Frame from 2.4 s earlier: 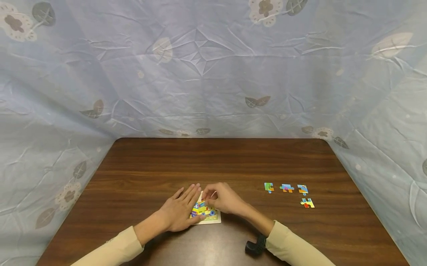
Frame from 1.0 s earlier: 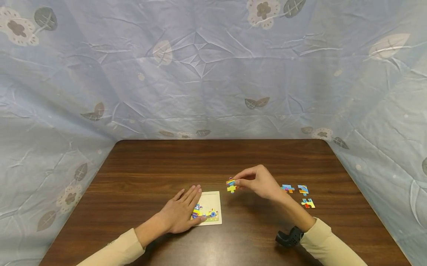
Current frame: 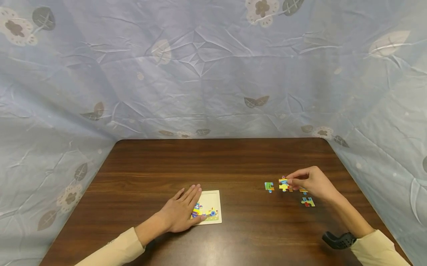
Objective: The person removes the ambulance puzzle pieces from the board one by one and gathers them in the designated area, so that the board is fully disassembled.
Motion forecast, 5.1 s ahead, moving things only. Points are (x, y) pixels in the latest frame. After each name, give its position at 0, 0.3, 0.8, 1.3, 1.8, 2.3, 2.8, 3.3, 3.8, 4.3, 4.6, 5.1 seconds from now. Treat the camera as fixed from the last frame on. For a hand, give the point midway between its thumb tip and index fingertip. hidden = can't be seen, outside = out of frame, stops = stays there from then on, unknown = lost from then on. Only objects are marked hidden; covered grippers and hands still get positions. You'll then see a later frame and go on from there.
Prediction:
yellow and blue center puzzle piece: (284, 184) (288, 191) (290, 198) stops
right hand: (285, 180) (289, 188) (292, 195) (295, 197) (293, 197) (293, 198) (289, 182) (245, 176) (210, 192) (202, 202) (200, 205) (198, 206)

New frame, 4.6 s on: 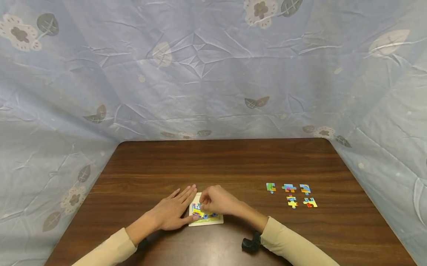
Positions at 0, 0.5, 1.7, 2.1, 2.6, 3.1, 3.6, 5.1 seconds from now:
blue and yellow side puzzle piece: (197, 207) (197, 207) (197, 207) (197, 207) (207, 194) (238, 184) (265, 193) (274, 200)
right hand: (202, 206) (200, 207) (200, 205) (200, 204) (210, 191) (240, 182) (268, 190) (275, 197)

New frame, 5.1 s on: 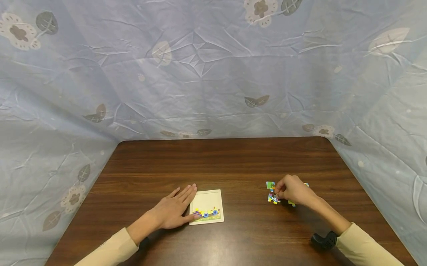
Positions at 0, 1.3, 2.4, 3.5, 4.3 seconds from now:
right hand: (275, 196) (263, 187) (211, 212) (213, 215) (216, 214)

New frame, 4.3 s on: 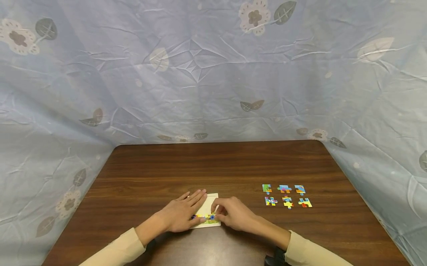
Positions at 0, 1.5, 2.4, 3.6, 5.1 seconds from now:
corner puzzle piece with blue wheel: (213, 218) (279, 190) (310, 214) (311, 217) (311, 217)
right hand: (214, 215) (281, 188) (311, 210) (312, 212) (208, 211)

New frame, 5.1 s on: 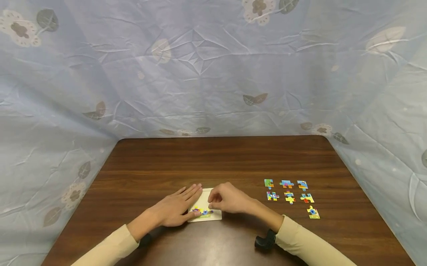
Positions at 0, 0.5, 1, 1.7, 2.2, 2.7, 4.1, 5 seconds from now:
edge puzzle piece with blue wheel: (206, 214) (206, 214) (205, 214) (205, 213) (212, 203) (239, 187) (296, 212) (295, 213)
right hand: (210, 205) (209, 212) (209, 213) (210, 211) (216, 200) (242, 185) (300, 208) (300, 209)

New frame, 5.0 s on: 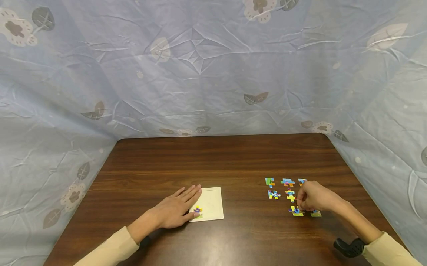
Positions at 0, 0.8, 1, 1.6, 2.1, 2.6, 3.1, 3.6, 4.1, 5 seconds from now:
yellow and purple corner puzzle piece: (198, 212) (198, 212) (198, 212) (198, 212) (196, 213) (196, 212) (200, 212) (231, 196) (268, 199) (277, 211)
right hand: (301, 208) (270, 188) (241, 192) (200, 208) (199, 211) (196, 208) (199, 206) (232, 192) (269, 194) (279, 205)

